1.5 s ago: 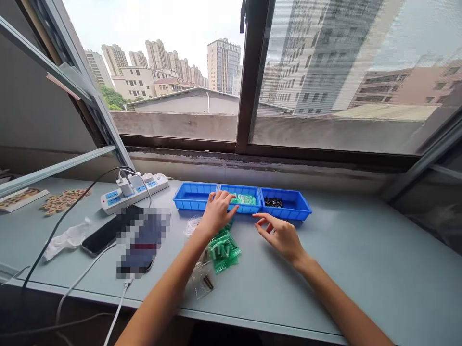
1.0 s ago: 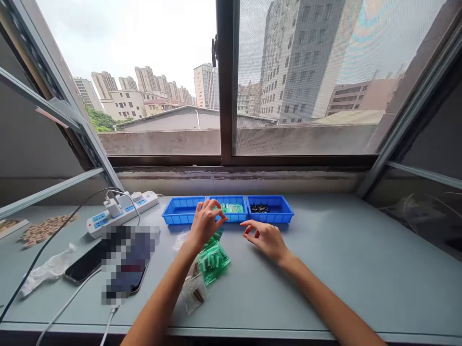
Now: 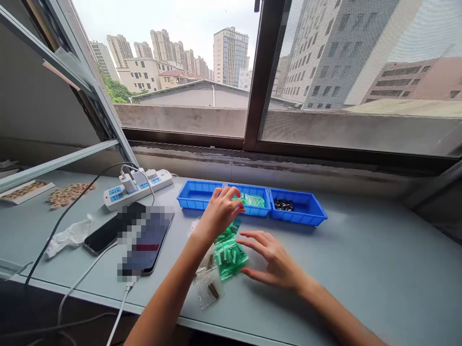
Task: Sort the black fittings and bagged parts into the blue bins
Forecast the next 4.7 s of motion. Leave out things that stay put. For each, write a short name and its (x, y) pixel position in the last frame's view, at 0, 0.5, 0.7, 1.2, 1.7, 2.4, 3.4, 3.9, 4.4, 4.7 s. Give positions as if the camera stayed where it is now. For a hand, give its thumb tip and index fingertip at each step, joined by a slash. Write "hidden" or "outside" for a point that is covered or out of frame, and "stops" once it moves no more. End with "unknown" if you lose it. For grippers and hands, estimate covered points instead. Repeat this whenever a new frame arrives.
green bag of metal parts: (230, 257) (234, 256) (237, 247) (238, 245) (254, 227) (279, 224) (251, 198) (238, 191) stops
left hand: (243, 209)/(240, 211) (252, 217)/(250, 221) (251, 217)/(248, 219) (251, 213)/(249, 215) (246, 197)/(242, 201) (270, 227)/(273, 223) (256, 203)/(248, 210) (235, 192)/(232, 190) (242, 201)/(241, 192) (248, 209)/(246, 203)
right hand: (244, 267)/(235, 243) (246, 265)/(235, 254) (254, 254)/(240, 244) (252, 241)/(245, 242) (264, 224)/(261, 228) (283, 227)/(279, 230) (279, 215)/(282, 203) (260, 238)/(252, 229) (247, 264)/(237, 246) (247, 263)/(240, 250)

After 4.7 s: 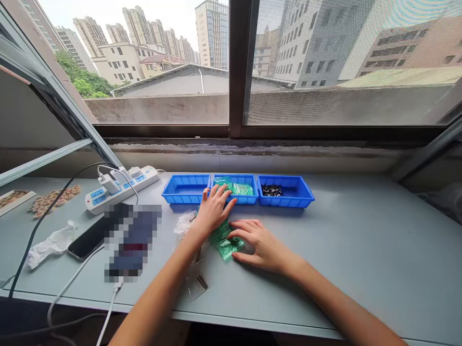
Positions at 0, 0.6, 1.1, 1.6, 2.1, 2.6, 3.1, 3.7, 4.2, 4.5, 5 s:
green bag of metal parts: (227, 244) (228, 250) (242, 218) (252, 204) (255, 207) (229, 187) (234, 189) stops
left hand: (234, 200)/(233, 194) (235, 197)/(238, 189) (221, 188)/(226, 186) (251, 209)/(242, 205) (249, 207)/(243, 202) (234, 192)/(232, 198) (233, 194)/(234, 196) (236, 197)/(232, 181) (239, 201)/(234, 191) (239, 202)/(233, 191) (242, 204)/(241, 193)
right hand: (234, 255)/(227, 242) (234, 261)/(223, 241) (248, 215)/(247, 215) (255, 212)/(258, 207) (259, 210)/(262, 210) (258, 205)/(259, 197) (254, 211)/(252, 205) (255, 210)/(252, 205) (253, 213)/(249, 209) (251, 216)/(247, 212) (247, 218)/(244, 216)

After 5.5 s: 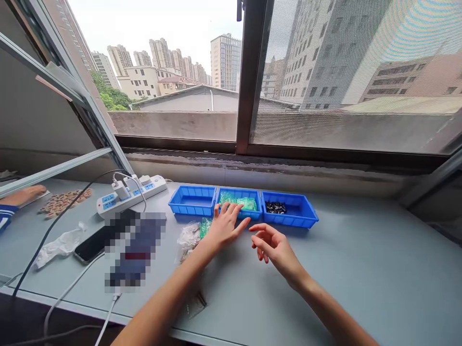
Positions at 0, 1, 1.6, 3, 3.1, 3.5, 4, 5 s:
green bag of metal parts: hidden (227, 229) (245, 227) (252, 233) (249, 230) (254, 230) (261, 226) (245, 204)
left hand: (247, 218)/(245, 207) (228, 241)/(228, 228) (244, 228)/(244, 231) (254, 219)/(245, 225) (251, 215)/(243, 222) (255, 217)/(246, 222) (250, 220)/(250, 221) (239, 203)/(235, 208)
right hand: (249, 236)/(248, 233) (255, 234)/(254, 229) (263, 226)/(261, 221) (260, 223)/(262, 213) (257, 224)/(260, 213) (246, 235)/(247, 231) (259, 231)/(252, 222) (248, 208)/(247, 204)

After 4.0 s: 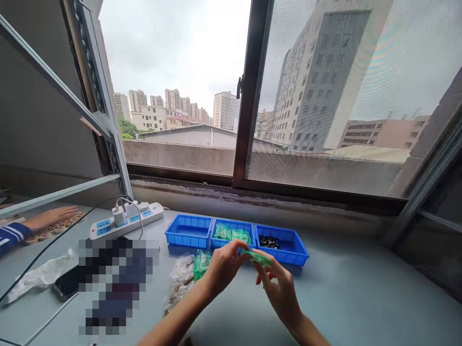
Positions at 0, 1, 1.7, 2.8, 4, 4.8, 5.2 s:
green bag of metal parts: (258, 258) (243, 230) (240, 240) (247, 248) (249, 241) (234, 237) (230, 236)
left hand: (247, 251)/(247, 252) (237, 234)/(233, 239) (240, 249)/(235, 249) (234, 243)/(239, 240) (226, 226)/(225, 224) (213, 223)/(214, 219) (211, 223)/(213, 218)
right hand: (256, 262)/(249, 253) (245, 238)/(244, 235) (251, 254)/(244, 249) (261, 246)/(249, 251) (259, 234)/(259, 233) (244, 234)/(244, 237) (228, 245)/(234, 243)

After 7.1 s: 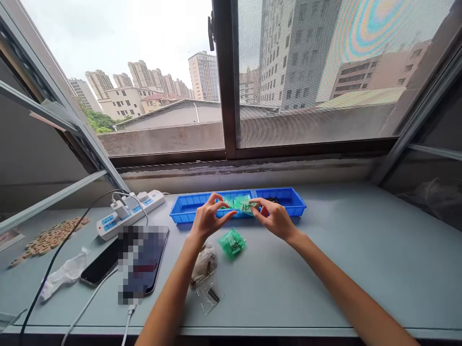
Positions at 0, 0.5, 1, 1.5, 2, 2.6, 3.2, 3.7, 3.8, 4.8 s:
green bag of metal parts: (240, 205) (241, 205) (240, 206) (242, 204) (235, 199) (225, 201) (231, 204) (231, 204) (231, 204) hidden
green bag of metal parts: (232, 244) (232, 244) (232, 244) (232, 244) (232, 244) (232, 244) (232, 245) (235, 245) (235, 245) (245, 205)
left hand: (235, 212)/(228, 210) (235, 210)/(234, 210) (232, 210)/(233, 213) (240, 212)/(235, 210) (230, 201)/(227, 205) (215, 198)/(216, 199) (221, 204)/(224, 198) (228, 207)/(228, 208) (227, 206)/(227, 205) (241, 205)/(240, 216)
right hand: (251, 209)/(246, 205) (254, 210)/(241, 210) (258, 208)/(243, 211) (257, 208)/(248, 205) (254, 206)/(248, 193) (246, 223)/(237, 222) (234, 247)/(230, 234) (234, 258)/(227, 234) (235, 258)/(228, 233) (245, 211)/(246, 196)

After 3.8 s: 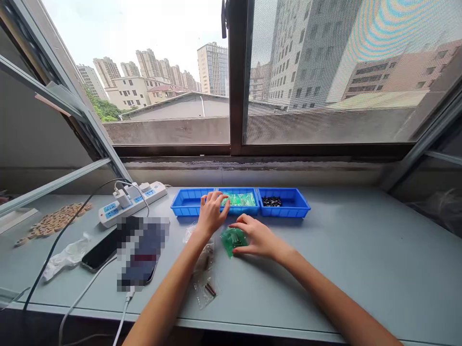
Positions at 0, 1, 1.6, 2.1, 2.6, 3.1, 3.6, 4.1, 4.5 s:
green bag of metal parts: (234, 241) (247, 202) (243, 203) (244, 200) (227, 196) stops
left hand: (228, 201)/(229, 201) (243, 202)/(241, 213) (241, 204)/(237, 201) (243, 205)/(238, 204) (220, 192)/(218, 194) (220, 196)/(221, 193) (217, 198)/(219, 190) (229, 203)/(233, 203) (229, 203)/(232, 207)
right hand: (233, 254)/(228, 229) (247, 208)/(249, 193) (257, 206)/(248, 210) (256, 203)/(252, 200) (250, 211)/(243, 202) (244, 221)/(237, 217) (230, 248)/(227, 242) (230, 246)/(227, 238) (231, 243)/(226, 231)

